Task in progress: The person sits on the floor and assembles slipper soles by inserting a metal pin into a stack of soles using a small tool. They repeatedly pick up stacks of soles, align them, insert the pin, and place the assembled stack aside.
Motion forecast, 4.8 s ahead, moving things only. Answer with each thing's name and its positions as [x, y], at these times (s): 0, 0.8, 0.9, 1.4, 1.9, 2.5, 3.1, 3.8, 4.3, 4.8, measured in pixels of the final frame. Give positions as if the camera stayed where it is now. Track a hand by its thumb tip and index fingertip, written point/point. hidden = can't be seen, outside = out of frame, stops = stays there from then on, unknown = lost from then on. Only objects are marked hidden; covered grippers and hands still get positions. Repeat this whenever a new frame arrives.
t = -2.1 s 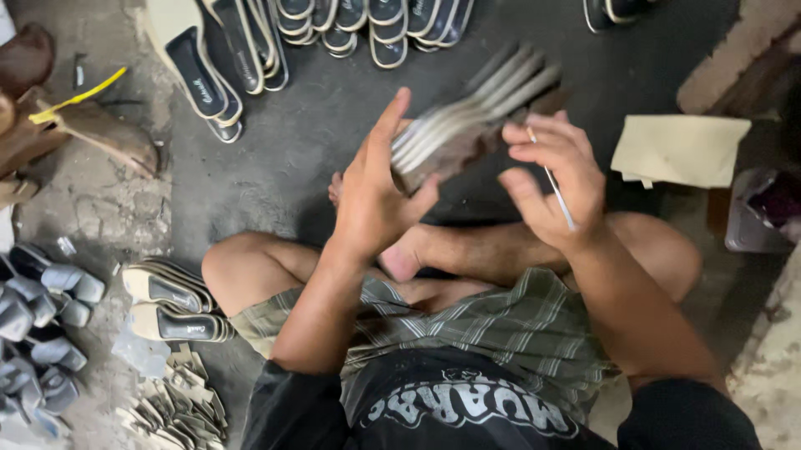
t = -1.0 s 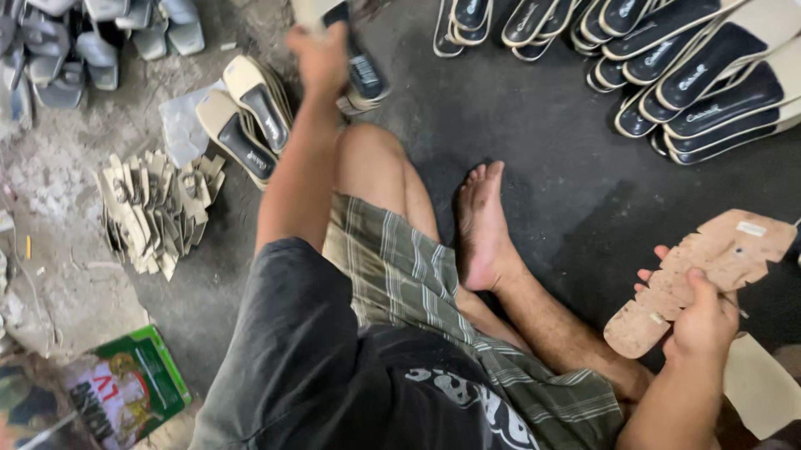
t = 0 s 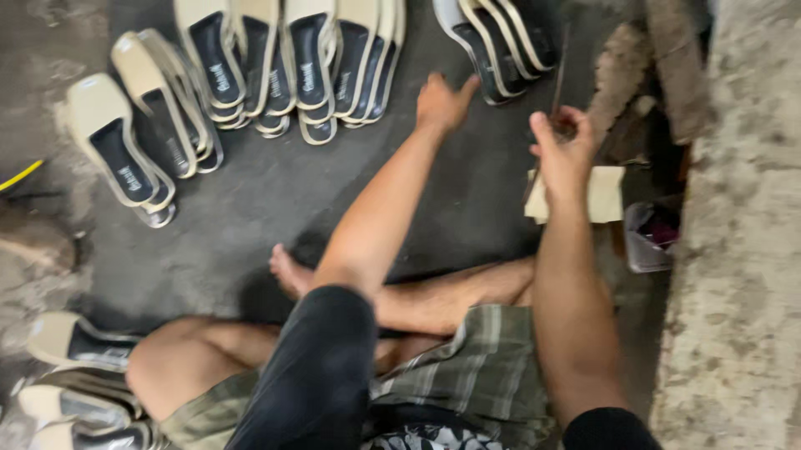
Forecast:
stack of cream and black soles: [494, 44] [512, 20] [499, 43] [380, 157] [384, 183] [371, 189] [364, 191] [364, 190] [364, 188] [416, 289]
notched brown cardboard sole template: [554, 119] [563, 83] [568, 75] [402, 152] [395, 189] hidden hidden hidden hidden [383, 279]
thin metal pin tool: hidden hidden hidden hidden [469, 141] [429, 169] [422, 170] [423, 170] [445, 152] [495, 233]
left hand: [479, 77]/[439, 71] [524, 1]/[466, 6] [506, 27]/[455, 23] [404, 145]/[375, 123] [401, 198]/[396, 166] [415, 193]/[408, 160] [413, 193]/[402, 165] [412, 192]/[402, 165] [413, 183]/[399, 156] [399, 213]/[397, 181]
right hand: [538, 113]/[559, 105] [541, 91]/[567, 82] [545, 90]/[574, 79] [454, 140]/[458, 118] [463, 169]/[470, 136] [432, 196]/[429, 149] [425, 196]/[419, 153] [426, 195]/[421, 151] [441, 178]/[439, 151] [447, 233]/[466, 227]

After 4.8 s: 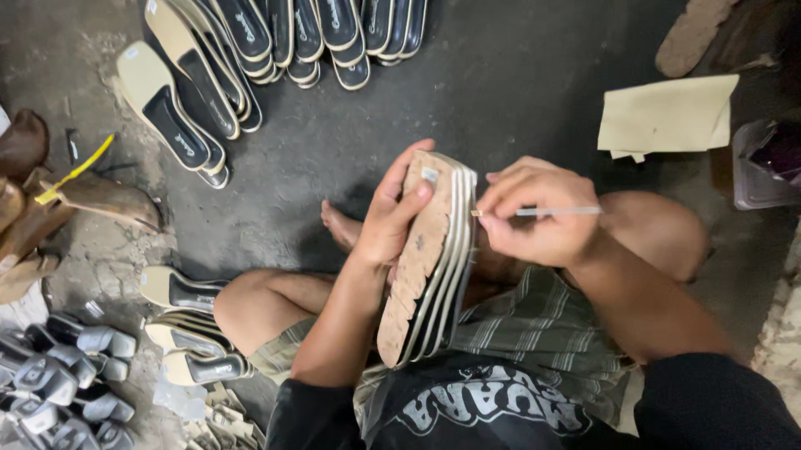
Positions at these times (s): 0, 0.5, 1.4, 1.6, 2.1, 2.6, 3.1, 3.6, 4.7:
stack of cream and black soles: [451, 269] [465, 287] [457, 291] [457, 285] [375, 199] [438, 38] [492, 54] [523, 88] [520, 99]
notched brown cardboard sole template: [416, 256] [437, 269] [424, 278] [425, 275] [363, 225] [406, 45] [441, 57] [476, 85] [483, 89]
thin metal pin tool: [538, 212] [549, 245] [570, 262] [573, 248] [488, 194] [537, 107] [522, 191] [537, 215] [554, 222]
left hand: [428, 186]/[427, 144] [450, 204]/[446, 155] [441, 215]/[449, 165] [444, 214]/[448, 158] [453, 214]/[479, 134] [478, 167]/[457, 127] [439, 158]/[431, 133] [460, 186]/[455, 155] [448, 182]/[454, 154]
right hand: [481, 213]/[503, 208] [483, 234]/[510, 236] [497, 248]/[513, 254] [509, 248]/[525, 250] [462, 209]/[461, 160] [489, 122]/[491, 88] [488, 171]/[489, 162] [486, 191]/[516, 200] [500, 198]/[517, 207]

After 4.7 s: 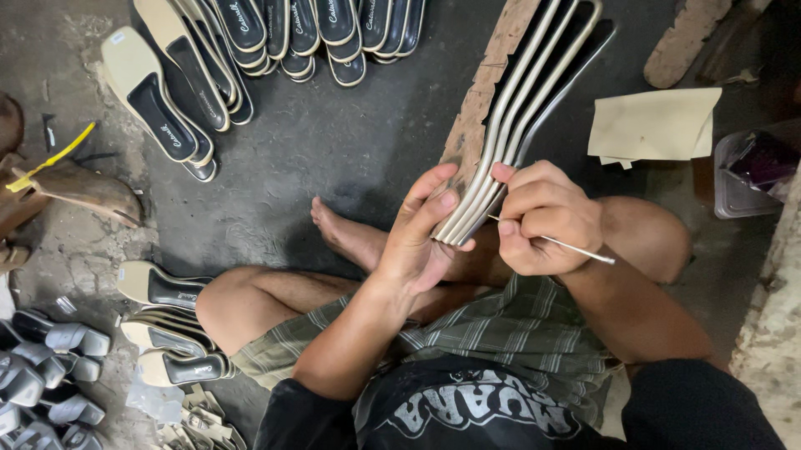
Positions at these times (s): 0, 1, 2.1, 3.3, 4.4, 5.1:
stack of cream and black soles: [513, 119] [205, 209] stops
stack of cream and black soles: [340, 35] [340, 35] [340, 35] [428, 51] [461, 88] [430, 94]
notched brown cardboard sole template: [482, 106] [196, 244] [560, 126] outside hidden hidden
notched brown cardboard sole template: [685, 41] [685, 41] [685, 41] outside [497, 105] hidden
thin metal pin tool: [553, 241] [539, 124] hidden hidden hidden [510, 73]
left hand: [447, 195]/[453, 168] [130, 256]/[119, 260] outside/[337, 21] [431, 136]/[385, 103] [470, 115]/[460, 64] [472, 105]/[470, 60]
right hand: [502, 215]/[519, 225] [521, 130]/[526, 131] [527, 150]/[546, 134] outside [610, 64]/[603, 50] [512, 101]/[514, 63]

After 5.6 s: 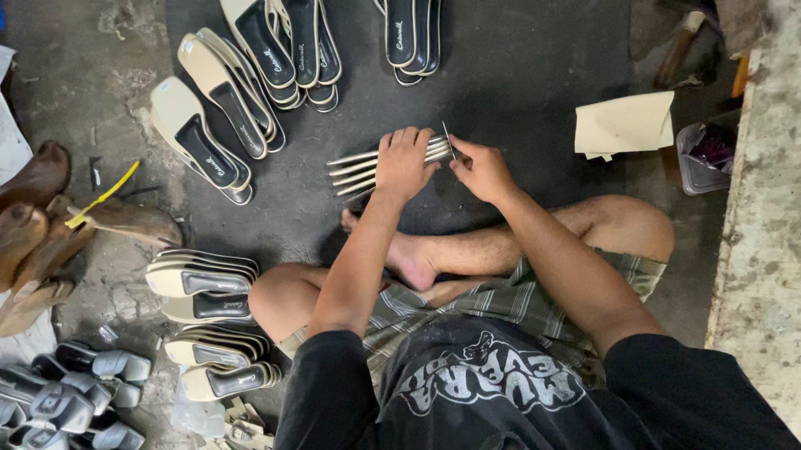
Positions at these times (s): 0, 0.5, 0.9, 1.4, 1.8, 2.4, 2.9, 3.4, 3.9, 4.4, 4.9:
stack of cream and black soles: [388, 162] [386, 164] [441, 259] [423, 328] [421, 332] [421, 328] [375, 254] [376, 176] [406, 134] [448, 161] [447, 166]
notched brown cardboard sole template: hidden hidden [413, 264] [396, 311] [394, 315] [393, 315] [376, 259] [359, 202] [373, 133] [408, 166] [406, 172]
thin metal pin tool: [448, 141] [444, 138] [525, 160] [507, 282] [507, 283] [525, 288] [501, 219] [508, 210] [493, 231] [489, 287] [501, 294]
left hand: [435, 167]/[430, 133] [432, 162]/[426, 141] [422, 204]/[410, 156] [423, 250]/[430, 210] [422, 253]/[429, 213] [420, 253]/[431, 213] [431, 253]/[451, 196] [443, 238]/[439, 181] [412, 200]/[402, 191] [421, 250]/[410, 225] [422, 260]/[412, 229]
right hand: [453, 162]/[449, 134] [453, 162]/[452, 136] [493, 162]/[495, 154] [448, 270]/[470, 276] [454, 273]/[472, 280] [470, 272]/[479, 280] [464, 218]/[453, 205] [457, 217]/[462, 185] [455, 225]/[451, 210] [431, 263]/[450, 271] [433, 264]/[451, 276]

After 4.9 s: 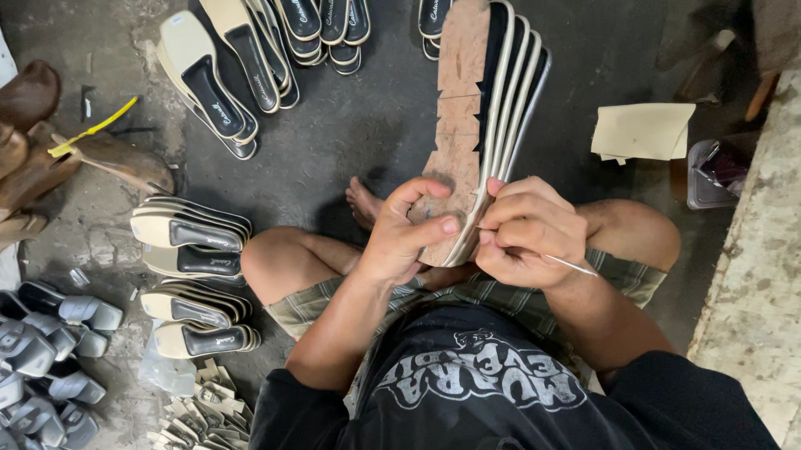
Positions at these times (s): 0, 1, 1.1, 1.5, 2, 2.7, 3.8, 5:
stack of cream and black soles: [503, 125] [461, 107] [469, 134] [423, 188] [286, 157] [199, 194] [197, 169] [213, 159]
stack of cream and black soles: [431, 25] [431, 25] [431, 25] [431, 25] [431, 25] [431, 25] outside [432, 89]
notched brown cardboard sole template: [458, 127] [491, 123] [457, 185] [448, 192] [495, 187] [483, 158] outside [445, 131]
thin metal pin tool: [548, 256] [576, 238] [535, 198] [497, 193] hidden hidden hidden hidden
left hand: [452, 224]/[445, 193] [437, 213]/[430, 143] [420, 210]/[423, 128] [438, 192]/[401, 132] [276, 156]/[255, 156] [167, 143]/[117, 127] [215, 168]/[164, 155] [445, 99]/[429, 75]
right hand: [478, 221]/[499, 233] [514, 191]/[514, 189] [490, 197]/[504, 177] [452, 207]/[465, 183] [486, 189]/[474, 166] [482, 180]/[489, 166] outside [472, 142]/[490, 97]

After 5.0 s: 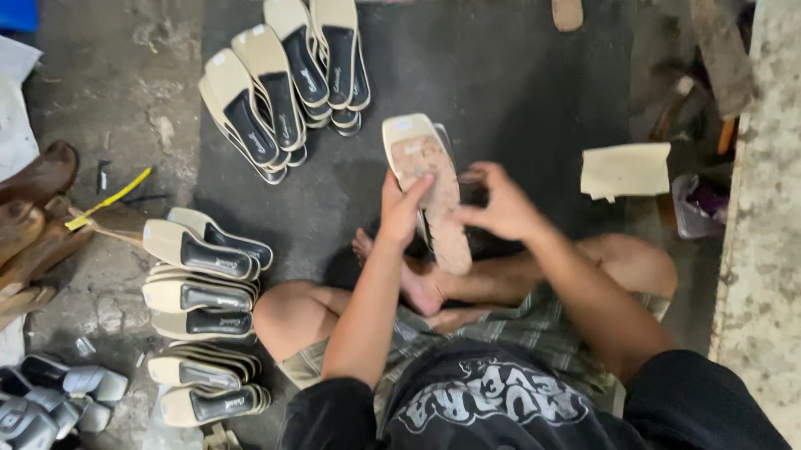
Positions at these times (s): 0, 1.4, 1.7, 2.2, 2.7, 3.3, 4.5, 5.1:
stack of cream and black soles: [419, 169] [425, 174] [425, 175] [467, 284] [468, 319] [466, 317] [452, 146] [483, 165]
notched brown cardboard sole template: [436, 202] hidden hidden [438, 275] [440, 308] [434, 307] [422, 146] [446, 161]
thin metal pin tool: hidden [488, 167] [487, 168] [562, 206] [543, 276] [564, 283] [516, 253] [520, 276]
left hand: [433, 177]/[416, 154] [466, 185]/[462, 160] [466, 184]/[464, 157] [456, 215]/[447, 177] [454, 248]/[458, 208] [454, 250]/[456, 209] [445, 224]/[436, 206] [448, 250]/[440, 232]
right hand: [461, 210]/[474, 168] [487, 192]/[490, 159] [488, 193]/[488, 162] [521, 206]/[537, 205] [488, 270]/[508, 271] [507, 277]/[518, 279] [485, 232]/[478, 220] [465, 254]/[485, 259]

